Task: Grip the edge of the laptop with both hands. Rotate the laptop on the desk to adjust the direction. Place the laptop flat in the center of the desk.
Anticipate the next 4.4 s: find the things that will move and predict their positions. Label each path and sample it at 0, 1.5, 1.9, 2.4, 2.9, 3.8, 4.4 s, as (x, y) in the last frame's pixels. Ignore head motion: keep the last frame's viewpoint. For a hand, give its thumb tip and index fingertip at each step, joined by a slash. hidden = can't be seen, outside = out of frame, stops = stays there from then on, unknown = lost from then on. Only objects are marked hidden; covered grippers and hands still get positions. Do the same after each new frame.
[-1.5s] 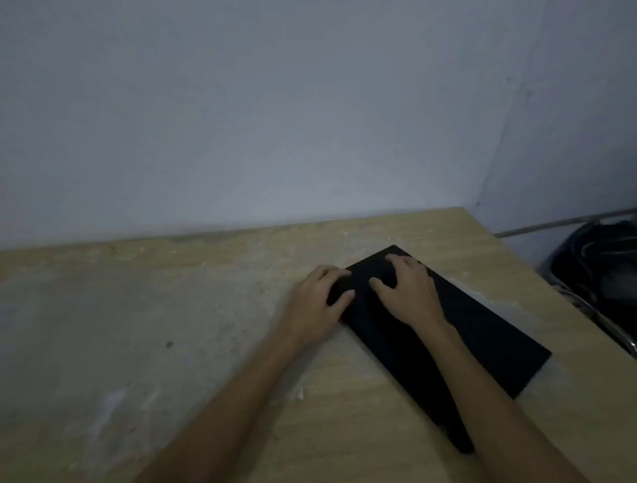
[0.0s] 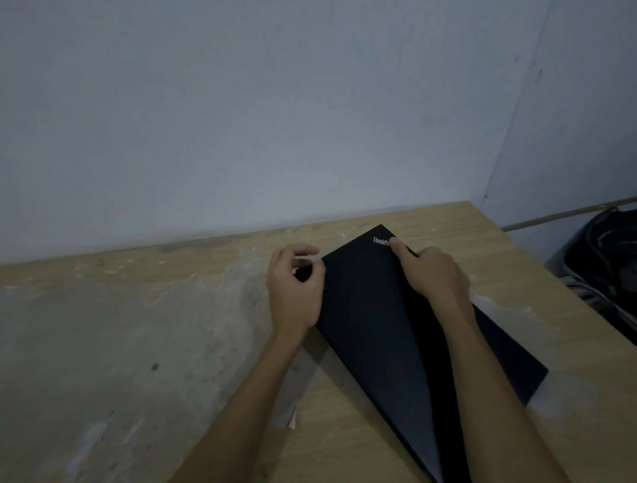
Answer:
black ThinkPad laptop: (413, 337) (281, 309) (260, 320) (266, 283) (265, 256) (247, 280) (249, 287)
left hand: (316, 261)/(317, 253) (248, 247)/(258, 259) (226, 253)/(239, 264) (180, 253)/(179, 257) (201, 247)/(196, 244) (185, 269)/(177, 264) (186, 276)/(178, 271)
right hand: (398, 238)/(417, 275) (338, 243)/(328, 250) (320, 234)/(320, 239) (353, 234)/(342, 241) (352, 244)/(354, 248) (309, 258)/(313, 261) (310, 265)/(313, 268)

